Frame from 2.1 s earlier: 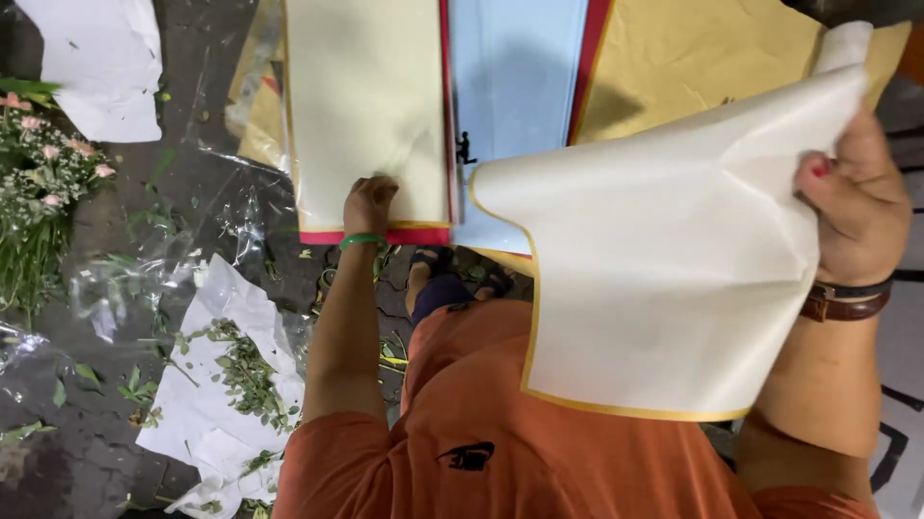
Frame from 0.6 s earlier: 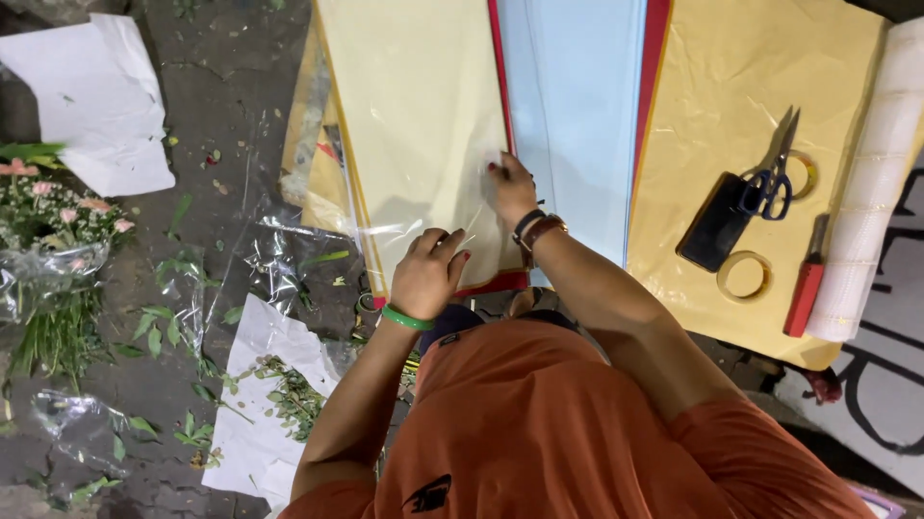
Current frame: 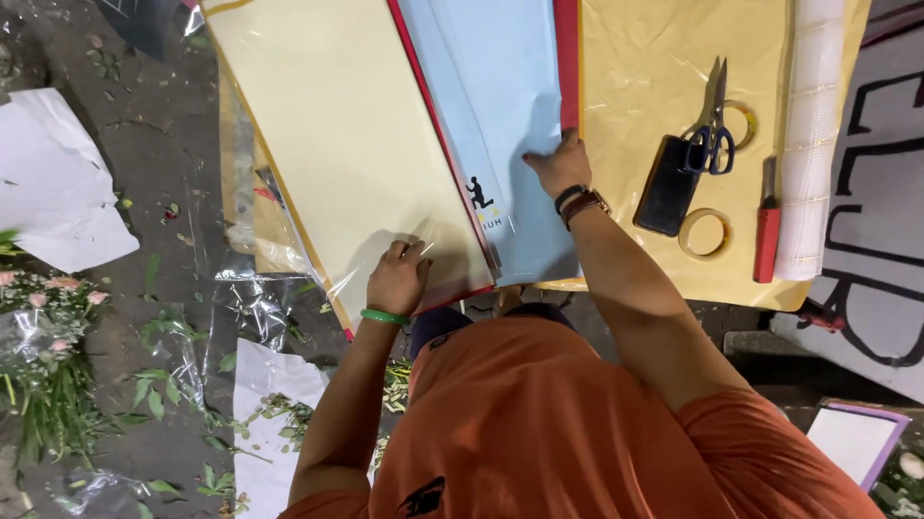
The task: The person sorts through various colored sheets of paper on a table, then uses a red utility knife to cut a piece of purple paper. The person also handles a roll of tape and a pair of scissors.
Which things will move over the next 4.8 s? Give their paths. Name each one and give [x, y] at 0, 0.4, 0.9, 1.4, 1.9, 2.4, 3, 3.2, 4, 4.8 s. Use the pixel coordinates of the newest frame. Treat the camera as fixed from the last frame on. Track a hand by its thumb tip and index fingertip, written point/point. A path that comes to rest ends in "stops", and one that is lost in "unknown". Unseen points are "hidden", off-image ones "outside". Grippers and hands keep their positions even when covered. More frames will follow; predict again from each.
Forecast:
light blue paper sheets: [494, 130] [507, 134] [667, 162] [639, 180] [482, 199] [340, 186] [379, 326] stops
maroon paper sheets with gold border: [569, 65] [569, 65] [569, 65] [569, 65] [569, 65] [569, 65] [569, 65] [569, 65] [543, 143] [473, 196]
clear plastic wrapper: hidden hidden hidden hidden hidden [526, 153] [553, 164] [658, 169] [564, 144] [318, 271]
left hand: [428, 262]/[424, 244] [435, 259]/[427, 241] [558, 258]/[558, 217] [410, 248]/[415, 244] [325, 246]/[333, 249] [423, 267]/[421, 250] [462, 284]/[460, 240] [465, 281]/[463, 234] [516, 274]/[495, 229] [363, 352]/[343, 339]
right hand: [527, 158]/[565, 141] [571, 143]/[574, 146] [759, 152]/[758, 131] [740, 137]/[742, 109] [564, 148]/[564, 131] [455, 133]/[459, 119] [604, 140]/[596, 132] [763, 133]/[752, 129] [591, 142]/[615, 128] [562, 199]/[562, 172]

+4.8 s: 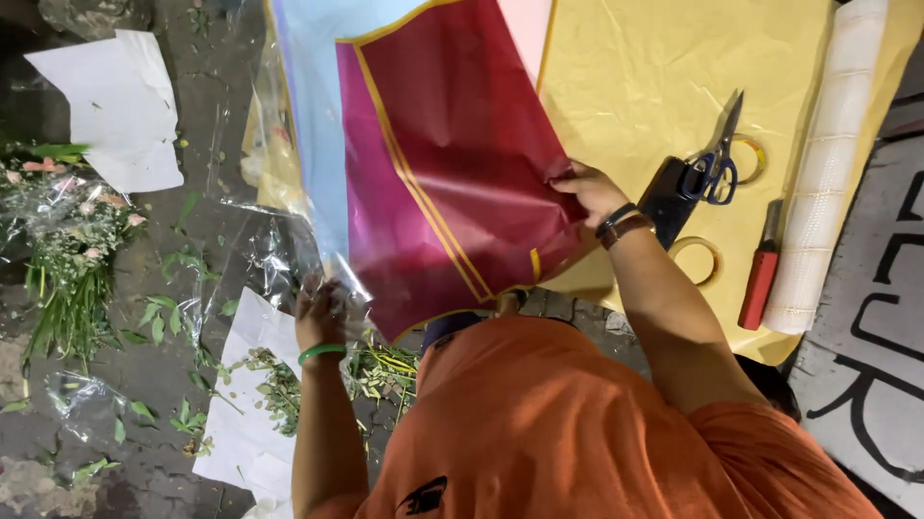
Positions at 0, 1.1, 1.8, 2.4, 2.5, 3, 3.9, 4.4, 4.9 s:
maroon paper sheets with gold border: [455, 166] [442, 176] [506, 157] [537, 190] [513, 195] [463, 161] [349, 91] [337, 99] [399, 105]
clear plastic wrapper: [296, 202] [323, 209] [348, 404] hidden hidden hidden hidden hidden hidden
left hand: [319, 288]/[306, 273] [330, 266]/[324, 251] [369, 363]/[348, 385] [419, 216]/[407, 208] [394, 210]/[399, 211] [320, 182]/[319, 182] [310, 163]/[309, 159] [315, 169]/[289, 169] [353, 182]/[331, 148]
right hand: [538, 185]/[547, 163] [506, 221]/[516, 206] [589, 213]/[591, 194] [644, 207]/[652, 163] [631, 227]/[635, 185] [552, 199]/[547, 158] [447, 107]/[460, 85] [380, 175]/[406, 156] [501, 180]/[503, 161]

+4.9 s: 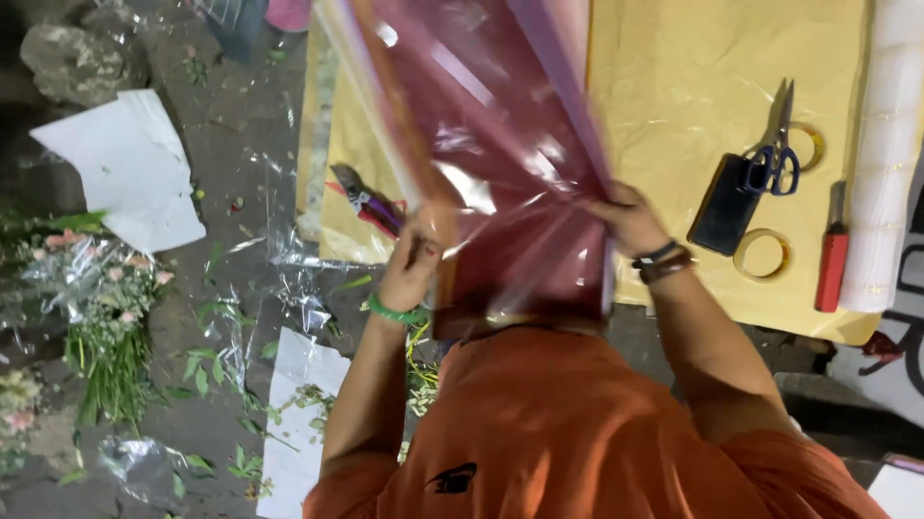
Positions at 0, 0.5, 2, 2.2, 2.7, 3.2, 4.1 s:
maroon paper sheets with gold border: [498, 159] [640, 193] [544, 106] [533, 114] [663, 332] stops
pack of pink paper: [572, 36] [491, 132] [616, 71] [616, 135] [603, 175] stops
left hand: [442, 233]/[412, 201] [449, 213]/[451, 192] [416, 203]/[404, 187] [448, 204]/[412, 167] [651, 303]/[668, 282] [680, 458]/[689, 444] [888, 482]/[892, 488]
right hand: [580, 206]/[579, 187] [693, 237]/[694, 217] [589, 164]/[613, 128] [634, 233]/[648, 214] [634, 476]/[630, 476] outside outside

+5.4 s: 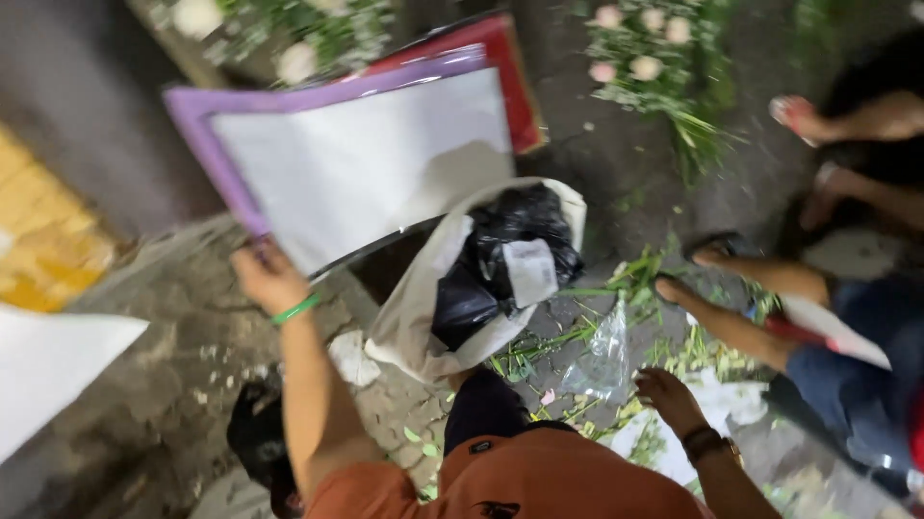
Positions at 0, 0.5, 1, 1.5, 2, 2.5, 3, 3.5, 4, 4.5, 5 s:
pack of purple paper with rose label: [231, 159] [208, 303] outside outside outside outside outside outside stops
left hand: [256, 244]/[259, 255] [158, 383]/[139, 398] outside outside outside outside outside outside outside outside outside
right hand: [644, 385]/[638, 373] [650, 408]/[645, 395] outside/[654, 494] outside outside outside outside outside outside outside outside

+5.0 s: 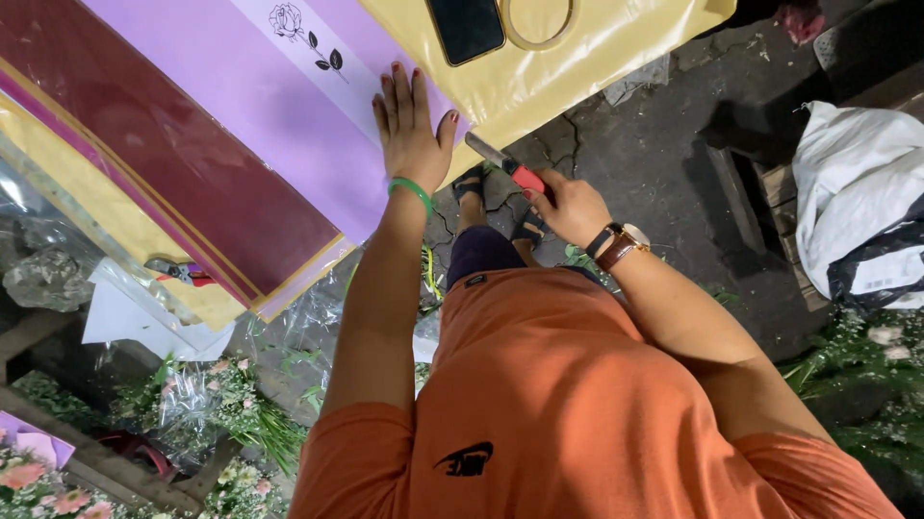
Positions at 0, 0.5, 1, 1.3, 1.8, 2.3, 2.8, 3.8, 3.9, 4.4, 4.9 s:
red utility knife: [513, 167] [513, 170] [512, 172] [513, 171] [497, 166] [440, 235] [500, 150] [490, 146] [499, 151] [487, 126] outside
left hand: [451, 111]/[414, 70] [452, 112]/[415, 72] [452, 112]/[414, 72] [451, 112]/[415, 72] [452, 112]/[415, 71] [452, 110]/[414, 69] [464, 160]/[447, 109] [436, 137]/[372, 97] [439, 140]/[373, 96] [448, 139]/[372, 93] [426, 134]/[369, 92]
right hand: [533, 194]/[535, 176] [533, 195]/[534, 177] [531, 198]/[533, 179] [533, 196]/[534, 177] [515, 185]/[516, 166] [447, 239]/[468, 234] [515, 171]/[514, 155] [495, 165]/[498, 152] [506, 166]/[510, 163] [489, 140]/[503, 122] outside

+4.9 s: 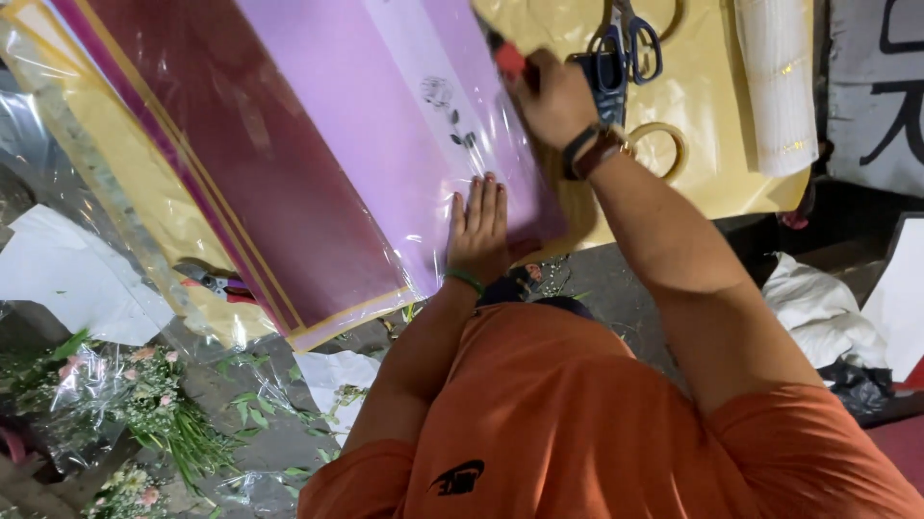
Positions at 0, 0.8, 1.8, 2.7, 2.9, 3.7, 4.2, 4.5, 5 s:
pack of purple paper with rose label: [404, 130] [404, 130] [432, 128] [434, 140] [438, 135] [431, 141] stops
red utility knife: [504, 53] [717, 70] hidden hidden hidden hidden hidden hidden hidden
left hand: [539, 232]/[500, 184] [544, 258]/[516, 194] [552, 203]/[530, 198] [552, 208]/[535, 198] [559, 217]/[536, 197] [546, 223]/[538, 214] [532, 225]/[525, 215] [532, 230]/[523, 216] [544, 232]/[527, 226]
right hand: [505, 84]/[520, 71] [729, 97]/[735, 98] [558, 234]/[565, 218] [548, 238]/[547, 231] [554, 234]/[551, 227] [552, 234]/[553, 230] [549, 223]/[549, 221] [551, 223]/[552, 220] [549, 231]/[559, 214]

